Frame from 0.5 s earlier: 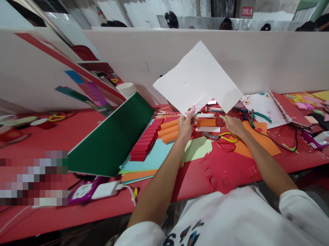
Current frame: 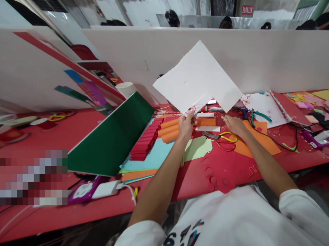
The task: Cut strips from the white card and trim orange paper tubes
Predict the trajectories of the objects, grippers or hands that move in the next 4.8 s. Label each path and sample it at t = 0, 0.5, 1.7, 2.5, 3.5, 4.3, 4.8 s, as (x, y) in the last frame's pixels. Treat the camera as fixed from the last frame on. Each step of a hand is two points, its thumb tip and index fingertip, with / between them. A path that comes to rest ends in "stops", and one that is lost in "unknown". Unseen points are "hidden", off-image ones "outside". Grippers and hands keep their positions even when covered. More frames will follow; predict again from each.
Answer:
large white card sheet: (198, 79) (198, 80) (233, 102) (233, 103) (231, 102) (211, 80) (218, 78)
light green craft knife: (224, 118) hidden (236, 118) (225, 116) (225, 117) (240, 112) (234, 111)
left hand: (194, 109)/(194, 116) (194, 108)/(194, 117) (223, 123)/(220, 132) (222, 123)/(220, 133) (221, 122)/(219, 132) (209, 114)/(210, 119) (220, 121)/(219, 128)
right hand: (224, 120)/(224, 119) (223, 119)/(224, 120) (229, 119)/(221, 113) (214, 117)/(216, 120) (216, 120)/(216, 122) (235, 105)/(230, 105) (222, 111)/(229, 112)

